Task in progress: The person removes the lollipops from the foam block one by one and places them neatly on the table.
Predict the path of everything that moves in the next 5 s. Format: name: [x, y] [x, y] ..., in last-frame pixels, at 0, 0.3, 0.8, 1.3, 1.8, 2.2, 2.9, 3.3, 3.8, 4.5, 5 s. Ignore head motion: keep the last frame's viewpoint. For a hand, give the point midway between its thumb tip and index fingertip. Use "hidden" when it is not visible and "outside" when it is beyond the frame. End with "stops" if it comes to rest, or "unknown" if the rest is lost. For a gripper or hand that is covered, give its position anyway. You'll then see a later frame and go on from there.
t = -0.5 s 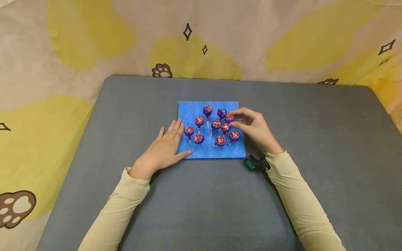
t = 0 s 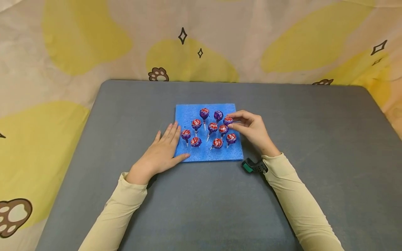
purple-wrapped lollipop: [228, 121] [228, 122] [235, 116] [248, 115] [247, 118] [247, 119] [248, 119] [242, 119] stops
right hand: [226, 121] [226, 121] [233, 114] [247, 112] [246, 116] [247, 115] [247, 115] [248, 114] [247, 114] [239, 121] [232, 132]

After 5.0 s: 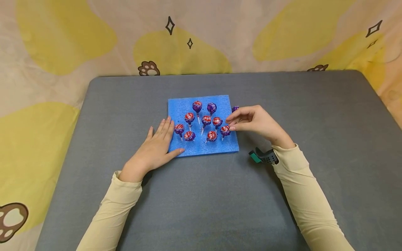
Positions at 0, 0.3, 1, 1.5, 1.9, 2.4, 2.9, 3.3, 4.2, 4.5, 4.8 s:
purple-wrapped lollipop: [225, 131] [225, 131] [226, 131] [226, 130] [228, 124] [236, 116] [244, 110] stops
right hand: [227, 124] [225, 127] [224, 133] [225, 131] [227, 124] [235, 115] [244, 108] [248, 106] [246, 107] stops

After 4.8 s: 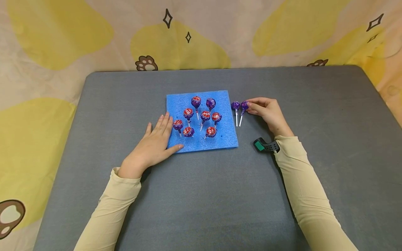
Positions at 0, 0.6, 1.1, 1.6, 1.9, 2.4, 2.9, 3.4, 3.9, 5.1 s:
right hand: [244, 103] [245, 103] [246, 103] [248, 101] [246, 99] [232, 105] [220, 112] [216, 116] stops

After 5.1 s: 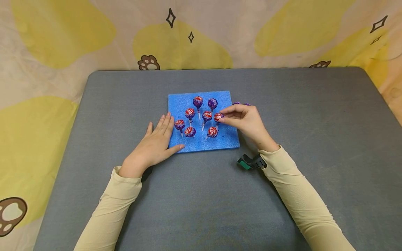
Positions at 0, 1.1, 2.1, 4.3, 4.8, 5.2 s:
purple-wrapped lollipop: [219, 118] [234, 107] [250, 102] [255, 107] stops
right hand: [218, 117] [233, 105] [250, 99] [252, 105] stops

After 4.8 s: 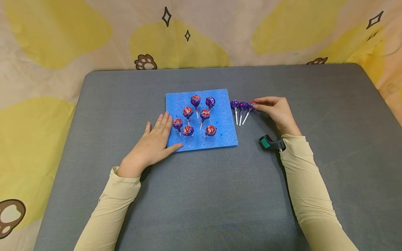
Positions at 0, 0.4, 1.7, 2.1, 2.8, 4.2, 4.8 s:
right hand: [251, 103] [253, 102] [251, 100] [243, 102] [223, 115] [209, 131] [210, 129]

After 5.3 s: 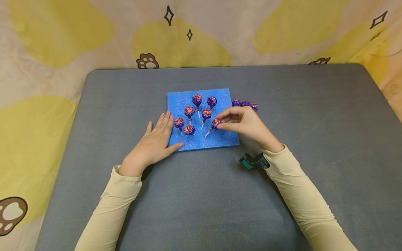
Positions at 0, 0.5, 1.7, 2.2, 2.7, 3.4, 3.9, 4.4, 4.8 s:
purple-wrapped lollipop: [216, 124] [221, 121] [235, 111] [239, 109] [244, 108] [251, 106] [259, 107] [264, 110] [264, 110]
right hand: [215, 124] [219, 120] [234, 109] [238, 107] [243, 104] [250, 102] [258, 103] [264, 107] [263, 107]

